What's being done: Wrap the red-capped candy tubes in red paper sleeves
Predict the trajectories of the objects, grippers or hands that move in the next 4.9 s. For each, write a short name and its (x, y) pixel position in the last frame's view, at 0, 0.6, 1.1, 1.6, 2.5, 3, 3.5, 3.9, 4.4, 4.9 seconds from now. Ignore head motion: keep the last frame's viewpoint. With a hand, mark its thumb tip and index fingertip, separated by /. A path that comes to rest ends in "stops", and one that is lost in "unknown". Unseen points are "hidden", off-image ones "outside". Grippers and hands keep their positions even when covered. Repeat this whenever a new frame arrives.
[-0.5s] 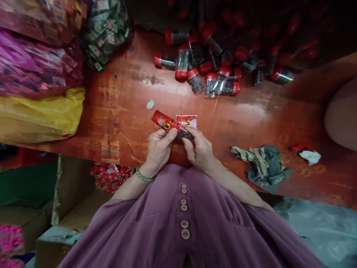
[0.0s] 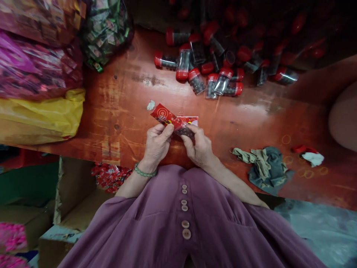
red printed paper sleeve: (165, 117) (163, 115) (168, 107) (164, 110) (163, 107) (157, 110) (154, 124) (154, 133) (147, 148) (146, 148)
red-capped candy tube: (182, 130) (178, 128) (180, 124) (179, 123) (179, 122) (175, 124) (173, 136) (172, 141) (168, 153) (168, 153)
left hand: (175, 124)/(175, 125) (173, 120)/(174, 120) (177, 117)/(180, 123) (178, 116)/(178, 115) (172, 114)/(174, 114) (167, 117)/(169, 115) (171, 134)/(172, 129) (164, 144)/(169, 137) (164, 159)/(170, 147) (158, 158)/(156, 147)
right hand: (182, 136)/(184, 128) (177, 134)/(177, 128) (178, 131)/(177, 128) (176, 128)/(175, 124) (175, 127)/(175, 124) (172, 130)/(172, 126) (170, 142)/(169, 136) (171, 148)/(170, 144) (167, 159)/(165, 155) (166, 159)/(165, 151)

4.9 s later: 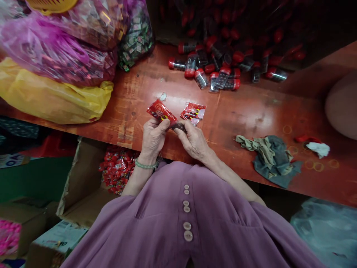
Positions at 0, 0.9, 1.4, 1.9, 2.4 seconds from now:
red printed paper sleeve: (161, 113) (173, 115) (167, 111) (170, 120) (123, 163)
red-capped candy tube: (177, 126) (178, 119) (176, 120) (173, 124) (123, 163)
left hand: (170, 119)/(168, 118) (180, 120)/(181, 121) (175, 113)/(175, 115) (178, 125)/(178, 127) (127, 170)/(122, 175)
right hand: (176, 129)/(174, 125) (182, 121)/(179, 115) (178, 125)/(177, 118) (173, 132)/(174, 127) (193, 121)/(194, 111)

